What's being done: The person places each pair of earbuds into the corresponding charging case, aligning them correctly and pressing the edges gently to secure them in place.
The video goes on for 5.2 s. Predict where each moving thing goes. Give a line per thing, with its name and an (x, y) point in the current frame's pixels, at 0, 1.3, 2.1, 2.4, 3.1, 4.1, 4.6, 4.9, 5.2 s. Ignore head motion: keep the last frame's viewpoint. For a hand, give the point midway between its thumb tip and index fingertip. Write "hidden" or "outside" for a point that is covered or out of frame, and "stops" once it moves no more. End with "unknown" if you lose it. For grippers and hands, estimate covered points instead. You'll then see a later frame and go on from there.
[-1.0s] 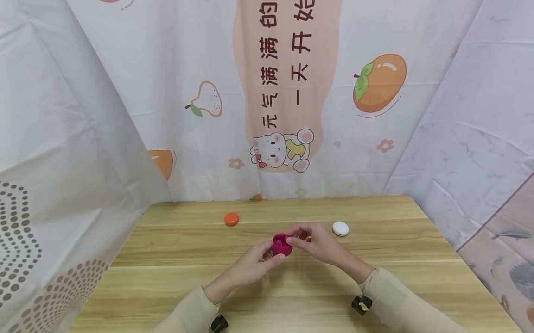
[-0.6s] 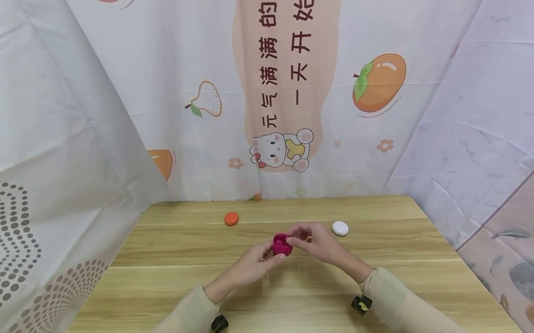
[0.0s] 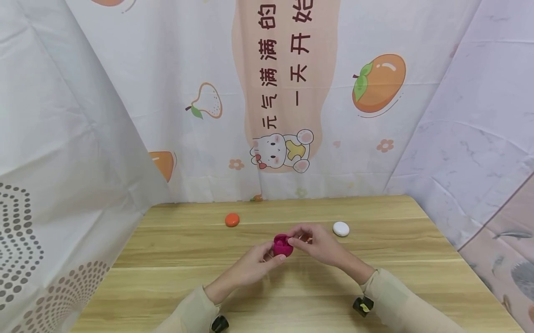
magenta earbud charging case: (283, 246) (284, 246) (287, 246) (291, 246) (294, 241) (294, 218) stops
left hand: (285, 256) (286, 258) (288, 258) (292, 258) (297, 250) (290, 219) stops
right hand: (286, 244) (285, 239) (287, 241) (290, 241) (296, 238) (298, 217) stops

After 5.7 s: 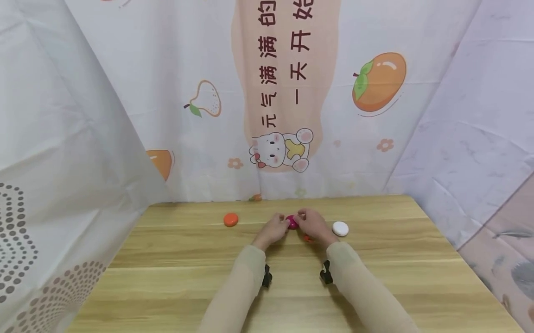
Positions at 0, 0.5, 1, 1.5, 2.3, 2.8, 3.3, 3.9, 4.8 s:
orange earbud charging case: (230, 219) (230, 219) (230, 219) (231, 218) (245, 225) (244, 230) (246, 232) (261, 240) (284, 251)
left hand: (286, 220) (263, 209) (228, 211) (226, 214) (244, 225) (243, 236) (246, 237) (264, 246) (286, 259)
right hand: (295, 217) (292, 206) (264, 215) (249, 227) (247, 227) (244, 234) (247, 234) (261, 243) (281, 253)

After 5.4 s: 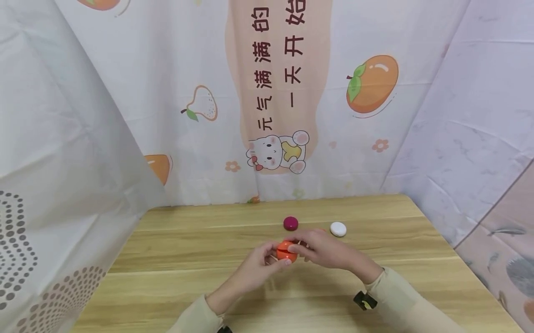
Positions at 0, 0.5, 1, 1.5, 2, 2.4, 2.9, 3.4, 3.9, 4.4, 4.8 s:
orange earbud charging case: (286, 252) (287, 253) (286, 255) (287, 258) (288, 258) (287, 259) (286, 259) (288, 261) stops
left hand: (288, 259) (288, 263) (287, 266) (288, 268) (289, 268) (288, 269) (288, 269) (288, 270) (292, 273) stops
right hand: (283, 251) (284, 246) (285, 250) (287, 245) (293, 233) (295, 234) (298, 241) (300, 246) (301, 247) stops

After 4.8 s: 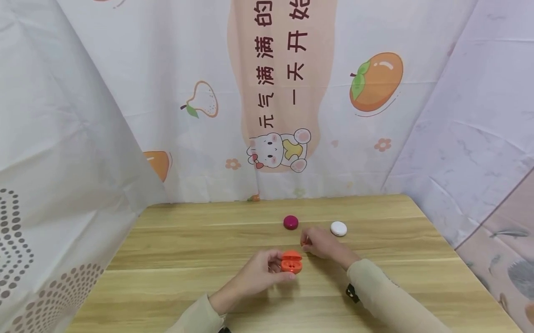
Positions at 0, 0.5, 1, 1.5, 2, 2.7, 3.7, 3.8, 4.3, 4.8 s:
orange earbud: (304, 245) (303, 245) (303, 246) (307, 236) (298, 248) (293, 248) stops
left hand: (292, 273) (293, 273) (292, 272) (291, 268) (288, 265) stops
right hand: (302, 249) (302, 251) (300, 250) (302, 242) (296, 253) (291, 253) stops

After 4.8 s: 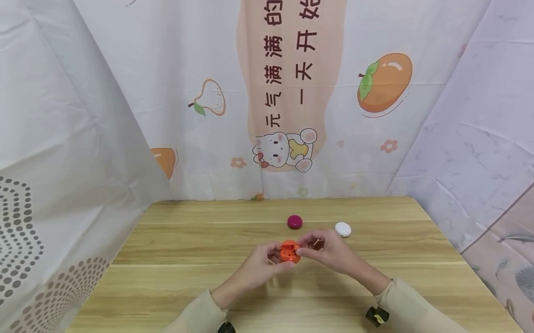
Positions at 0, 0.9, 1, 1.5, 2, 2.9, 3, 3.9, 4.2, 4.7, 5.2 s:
orange earbud: hidden hidden hidden hidden hidden hidden hidden (323, 234) (323, 234) (318, 237) (313, 242)
right hand: (295, 253) (294, 253) (294, 253) (294, 253) (294, 253) (317, 225) (319, 227) (322, 236) (322, 238) (319, 239) (312, 245)

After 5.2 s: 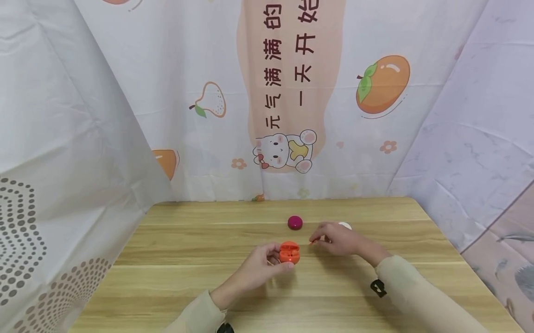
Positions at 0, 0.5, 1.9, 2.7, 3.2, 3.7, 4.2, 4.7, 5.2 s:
orange earbud: (313, 242) (307, 235) (299, 247) (296, 249) (295, 249) stops
right hand: (312, 245) (306, 240) (299, 254) (295, 253) (296, 254) (296, 254) (294, 253) stops

